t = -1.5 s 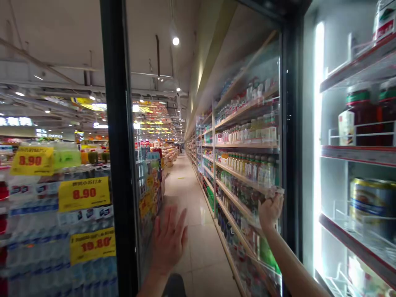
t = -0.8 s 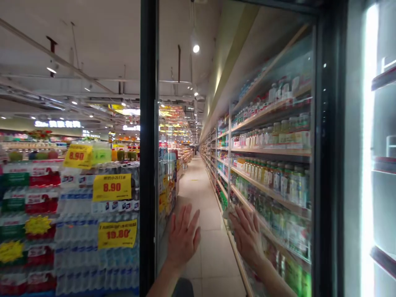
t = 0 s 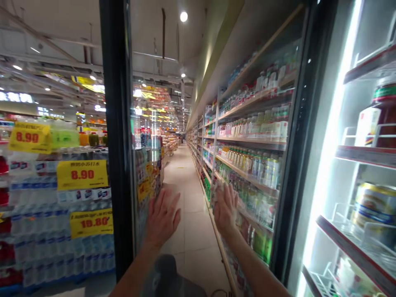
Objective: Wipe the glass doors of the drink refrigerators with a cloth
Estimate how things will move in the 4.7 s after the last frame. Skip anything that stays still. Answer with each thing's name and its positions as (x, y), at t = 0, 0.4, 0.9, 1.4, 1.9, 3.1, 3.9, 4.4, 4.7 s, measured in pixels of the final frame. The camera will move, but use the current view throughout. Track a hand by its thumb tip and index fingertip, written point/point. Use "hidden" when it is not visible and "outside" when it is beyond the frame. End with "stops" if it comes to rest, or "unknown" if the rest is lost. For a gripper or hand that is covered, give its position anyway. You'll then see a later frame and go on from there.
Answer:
crumpled beige cleaning cloth: (220, 190) (227, 188) (206, 195) (208, 194) (178, 170) (194, 226) (197, 199) (228, 181) (212, 188)
framed glass refrigerator door: (207, 153) (207, 152) (206, 151) (207, 152) (211, 159) (201, 159) (206, 145) (214, 147) (215, 148)
left hand: (179, 208)/(180, 195) (179, 207)/(180, 195) (179, 207)/(179, 194) (178, 207)/(179, 194) (150, 220)/(149, 205) (178, 223)/(178, 209) (188, 199)/(191, 184) (189, 195)/(190, 180) (190, 195)/(190, 180)
right hand: (223, 201)/(221, 187) (226, 198)/(226, 183) (216, 201)/(210, 187) (215, 202)/(207, 190) (182, 185)/(174, 173) (204, 230)/(193, 227) (208, 205)/(198, 198) (229, 192)/(227, 179) (219, 198)/(212, 186)

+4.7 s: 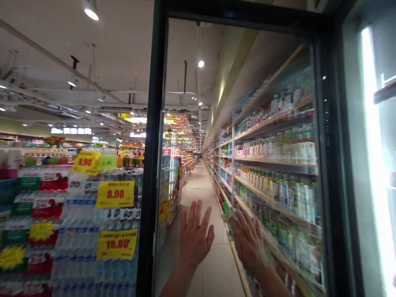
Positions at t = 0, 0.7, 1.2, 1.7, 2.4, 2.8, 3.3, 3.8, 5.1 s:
crumpled beige cleaning cloth: (234, 217) (304, 198) (308, 196) (279, 193) (304, 187) (300, 180) (286, 174) (254, 164) (204, 175)
left hand: (211, 224)/(211, 207) (210, 223)/(211, 207) (210, 220)/(210, 204) (209, 220)/(209, 204) (209, 219)/(210, 203) (209, 218)/(210, 203) (207, 218)/(209, 203) (193, 203)/(191, 187) (222, 192)/(220, 178)
right hand: (243, 230)/(234, 215) (295, 212)/(301, 197) (299, 207)/(306, 194) (276, 206)/(276, 189) (291, 199)/(297, 184) (288, 194)/(292, 178) (278, 185)/(282, 170) (250, 181)/(249, 165) (225, 205)/(227, 184)

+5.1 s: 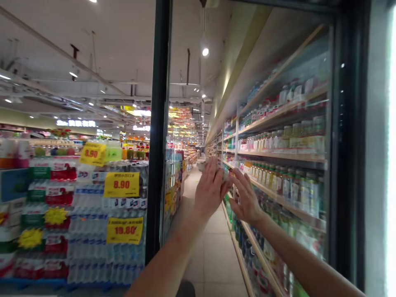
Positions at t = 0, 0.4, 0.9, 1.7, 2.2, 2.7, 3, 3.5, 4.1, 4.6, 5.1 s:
crumpled beige cleaning cloth: (209, 167) (206, 168) (204, 164) (221, 153) (220, 170) (197, 137) (190, 145) (202, 161) (227, 152) (250, 155) (262, 153)
framed glass refrigerator door: (243, 165) (242, 162) (240, 162) (241, 166) (245, 163) (249, 165) (251, 164) (253, 164) (245, 166) stops
left hand: (227, 183)/(225, 169) (217, 184)/(218, 167) (211, 182)/(217, 166) (220, 166)/(226, 145) (213, 183)/(226, 166) (202, 159)/(203, 138) (197, 169)/(201, 147) (200, 187)/(186, 151) (202, 182)/(193, 152) stops
right hand: (230, 196)/(232, 176) (232, 197)/(235, 180) (252, 179)/(251, 164) (254, 179)/(256, 164) (253, 179)/(255, 164) (253, 180)/(256, 165) (254, 180)/(256, 165) (197, 173)/(191, 161) (224, 165)/(219, 155) (244, 169)/(240, 158) (255, 168)/(251, 156)

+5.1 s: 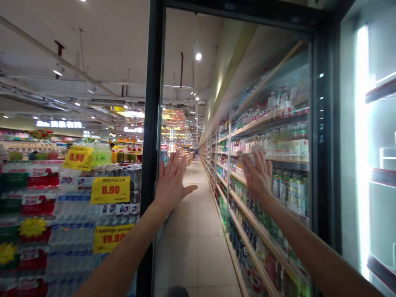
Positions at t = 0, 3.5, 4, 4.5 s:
framed glass refrigerator door: (234, 169) outside stops

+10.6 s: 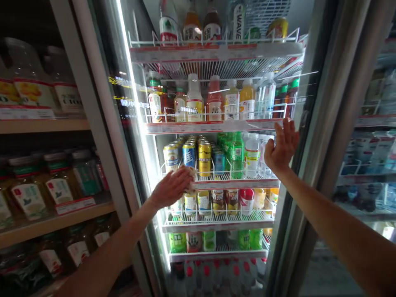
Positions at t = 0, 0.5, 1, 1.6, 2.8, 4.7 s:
crumpled beige cleaning cloth: (187, 177) (154, 128) (168, 131) (214, 143) (287, 164) (277, 96)
left hand: (179, 181)/(186, 169) (173, 147)/(170, 131) (178, 145)/(175, 128) (213, 150)/(211, 129) unknown
right hand: (269, 140)/(274, 124) (269, 140)/(273, 124) (268, 140)/(273, 124) (247, 147)/(243, 131) (280, 168)/(289, 154) (269, 103)/(275, 87)

